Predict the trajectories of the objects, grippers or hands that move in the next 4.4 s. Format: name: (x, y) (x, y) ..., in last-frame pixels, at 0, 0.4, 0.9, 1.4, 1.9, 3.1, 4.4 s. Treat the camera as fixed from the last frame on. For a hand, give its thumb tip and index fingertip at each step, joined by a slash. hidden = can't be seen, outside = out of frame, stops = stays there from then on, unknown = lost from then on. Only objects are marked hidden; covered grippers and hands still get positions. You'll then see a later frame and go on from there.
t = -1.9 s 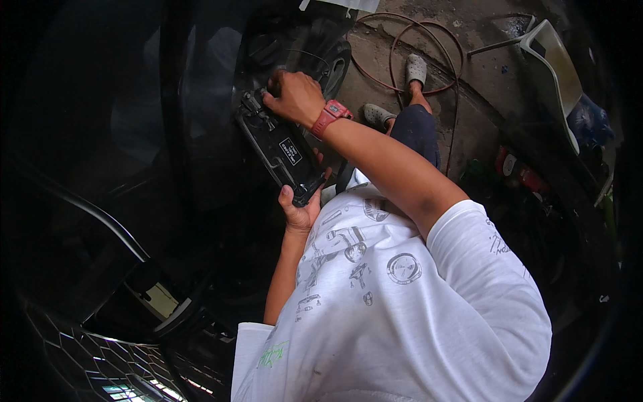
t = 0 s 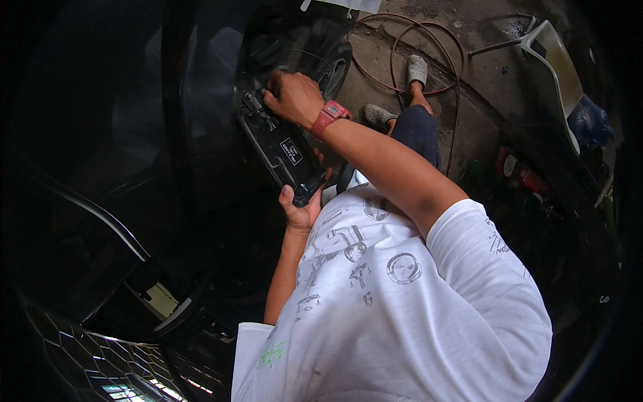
right hand: (267, 93)/(274, 87) (265, 93)/(276, 89) (266, 94)/(275, 90) (267, 94)/(275, 86) (266, 91)/(274, 84) (252, 97)/(260, 90) (251, 99)/(256, 87)

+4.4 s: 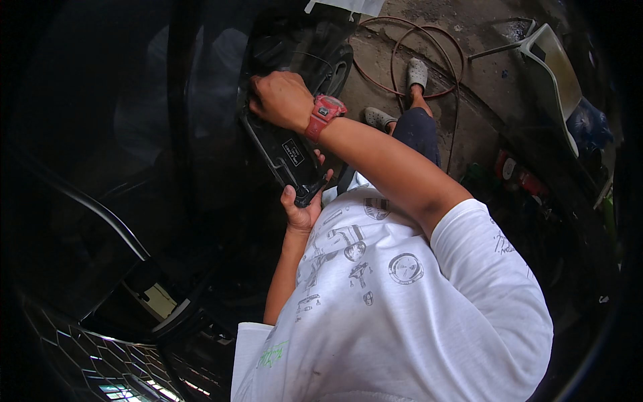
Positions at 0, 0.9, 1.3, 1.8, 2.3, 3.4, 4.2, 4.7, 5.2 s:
black fuel filler door: (285, 154) (285, 154) (285, 153) (285, 152) (285, 153) (285, 154) (303, 131) stops
left hand: (287, 186)/(302, 150) (285, 186)/(302, 150) (286, 187)/(301, 151) (286, 188)/(300, 149) (287, 187)/(300, 150) (281, 194)/(305, 149) (296, 172)/(317, 157) (406, 64)/(399, 62) outside
right hand: (252, 101)/(258, 89) (254, 101)/(259, 91) (250, 98)/(259, 94) (284, 95)/(291, 86) (272, 94)/(274, 83) (326, 106)/(336, 102) (454, 188)/(456, 183) (540, 104)/(535, 101) (559, 43)/(557, 45)

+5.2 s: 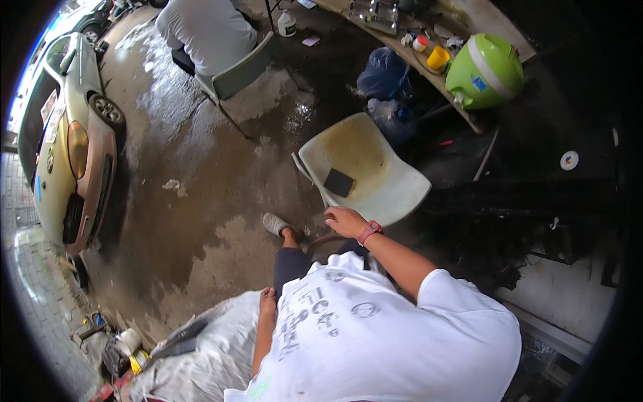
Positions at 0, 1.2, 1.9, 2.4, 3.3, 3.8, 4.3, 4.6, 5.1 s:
chrome ratchet wrench with socket: hidden (419, 23) (417, 30) (413, 37) (356, 151) (270, 334) (315, 364) (348, 383) outside
left hand: (272, 286)/(269, 285) (267, 94)/(264, 95) (414, 35)/(408, 32) (403, 41)/(401, 35) (361, 141)/(368, 147) (280, 300)/(279, 302) (344, 341)/(338, 337) (396, 351)/(390, 347) (420, 388)/(413, 379)
right hand: (327, 221)/(328, 214) (345, 167)/(348, 166) (255, 224)/(252, 225) (220, 189)/(219, 199) (293, 229)/(301, 230) (274, 324)/(279, 323) (319, 343)/(310, 346) (349, 366)/(338, 367) (356, 390)/(345, 389)

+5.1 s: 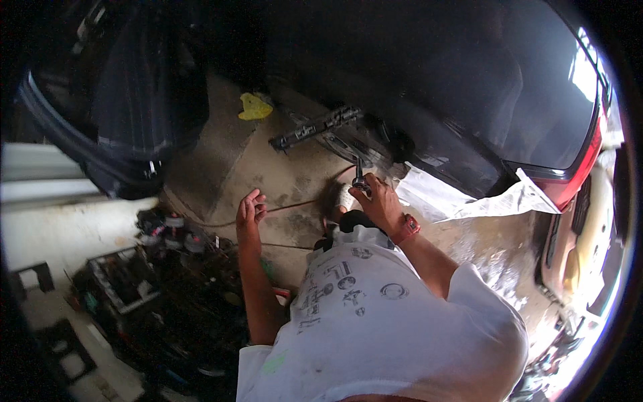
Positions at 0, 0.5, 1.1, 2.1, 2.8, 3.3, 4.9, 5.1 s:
chrome ratchet wrench with socket: (363, 186) (372, 156) (361, 151) (387, 148) (370, 155) (371, 156) (385, 156) (377, 157)
left hand: (244, 198)/(255, 190) (267, 116)/(276, 118) (299, 117)/(306, 134) (304, 127)/(312, 141) stops
right hand: (352, 190)/(365, 182) (336, 149)/(354, 149) (333, 137)/(351, 137) (340, 138)/(354, 132) (336, 130)/(356, 130) (347, 144)/(354, 130) (338, 134)/(355, 128) (337, 132)/(357, 129)

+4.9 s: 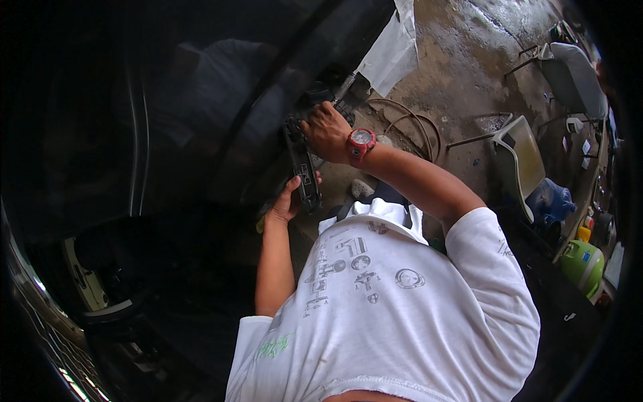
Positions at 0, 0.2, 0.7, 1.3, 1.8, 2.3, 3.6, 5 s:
chrome ratchet wrench with socket: (340, 94) (340, 103) (319, 134) (339, 114) (335, 121) (333, 124) (320, 133) (319, 135)
right hand: (310, 140)/(307, 121) (308, 140)/(309, 120) (305, 126)/(303, 130) (301, 139)/(309, 123) (300, 134)/(309, 123) (300, 129)/(307, 120) (298, 132)/(302, 131) (308, 136)/(314, 126)

